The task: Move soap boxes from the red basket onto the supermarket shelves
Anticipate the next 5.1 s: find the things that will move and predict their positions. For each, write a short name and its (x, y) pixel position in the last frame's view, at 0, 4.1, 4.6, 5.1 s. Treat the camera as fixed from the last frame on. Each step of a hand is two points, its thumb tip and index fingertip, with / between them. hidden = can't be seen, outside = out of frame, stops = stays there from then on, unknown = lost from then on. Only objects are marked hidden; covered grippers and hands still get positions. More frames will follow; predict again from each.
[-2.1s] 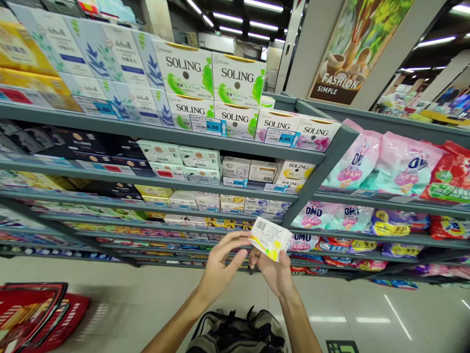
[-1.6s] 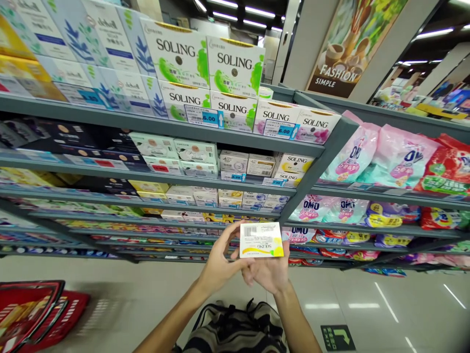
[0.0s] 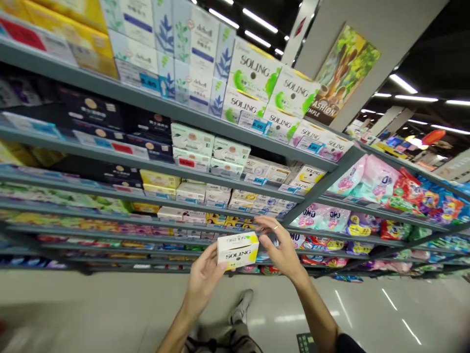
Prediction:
white and yellow SOLING soap box: (238, 250) (240, 255) (244, 255) (259, 256)
left hand: (228, 260)/(226, 239) (235, 262)/(233, 247) (239, 263)/(235, 246) (253, 262)/(249, 246)

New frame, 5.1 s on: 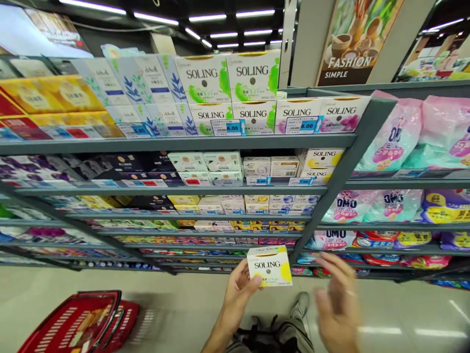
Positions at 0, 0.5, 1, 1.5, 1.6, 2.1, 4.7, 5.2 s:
white and yellow SOLING soap box: (269, 267) (287, 237) (313, 187) (322, 166) (322, 165) (324, 163) (315, 218) (316, 218)
left hand: (260, 274)/(260, 255) (278, 248)/(269, 228) (301, 199)/(292, 180) (310, 177)/(305, 164) (311, 176)/(305, 163) (314, 171)/(307, 161) (305, 143)/(298, 144) unknown
right hand: (309, 278)/(312, 263) (303, 254)/(308, 239) (327, 199)/(329, 187) (330, 182)/(340, 172) (329, 181)/(340, 170) (330, 182)/(344, 165) (316, 225)/(321, 212) (317, 225)/(321, 213)

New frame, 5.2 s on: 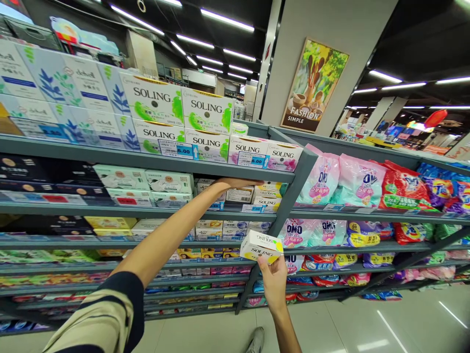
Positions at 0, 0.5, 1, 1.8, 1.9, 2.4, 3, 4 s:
white and yellow SOLING soap box: (262, 246) (265, 246) (256, 204) (264, 192) (265, 192) (269, 190) stops
right hand: (261, 255)/(268, 240) (265, 255)/(277, 242) (269, 215)/(270, 204) (274, 207)/(282, 194) (271, 208)/(281, 194) (265, 213)/(274, 195) (267, 213)/(275, 195) (264, 213)/(262, 205)

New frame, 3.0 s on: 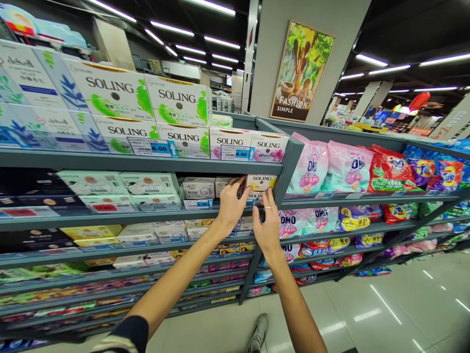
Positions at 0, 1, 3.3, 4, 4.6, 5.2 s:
cream soap box with gold picture: (223, 183) (223, 183) (232, 182) (200, 177) (151, 169) (206, 208)
left hand: (250, 187)/(249, 178) (229, 202)/(231, 198) (227, 185)/(224, 174) unknown
right hand: (257, 207)/(264, 189) (255, 207)/(253, 199) (238, 295)/(234, 290) (242, 246)/(237, 241) (250, 230)/(246, 227) (243, 226)/(248, 223)

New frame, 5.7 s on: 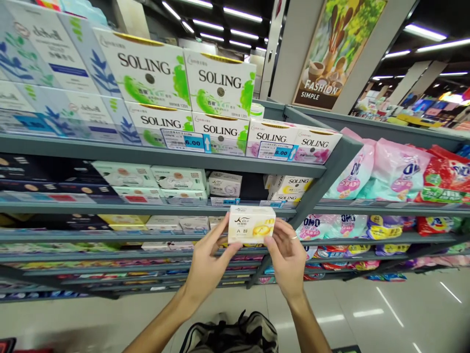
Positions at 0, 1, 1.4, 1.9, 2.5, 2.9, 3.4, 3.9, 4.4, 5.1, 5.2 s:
cream soap box with gold picture: (251, 225) (253, 188) (249, 188) (248, 189) (248, 186) (252, 185) stops
left hand: (238, 239)/(231, 212) (232, 187)/(243, 180) (229, 185)/(242, 179) (226, 188)/(242, 177) (228, 186)/(242, 179) (228, 203)/(235, 195) (246, 205)/(240, 185) (246, 207)/(247, 189) (286, 187)/(278, 186) (293, 191)/(287, 175) (293, 191)/(287, 176)
right hand: (267, 235)/(274, 219) (270, 195)/(261, 180) (264, 193)/(258, 188) (261, 188)/(256, 189) (246, 186)/(249, 180) (263, 199)/(254, 191) (257, 191)/(253, 191) (257, 206)/(249, 197) (330, 209)/(333, 196) (324, 192)/(317, 173) (322, 192)/(314, 177)

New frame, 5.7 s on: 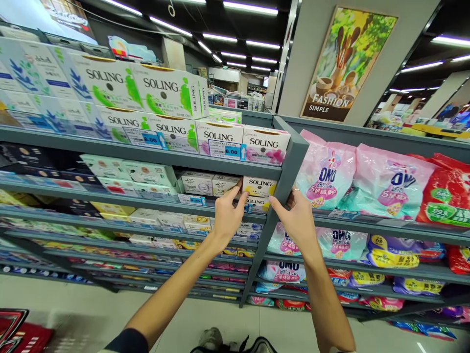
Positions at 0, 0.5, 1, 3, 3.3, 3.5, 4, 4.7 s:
left hand: (248, 192)/(249, 183) (246, 193)/(247, 182) (245, 192)/(246, 181) outside unknown

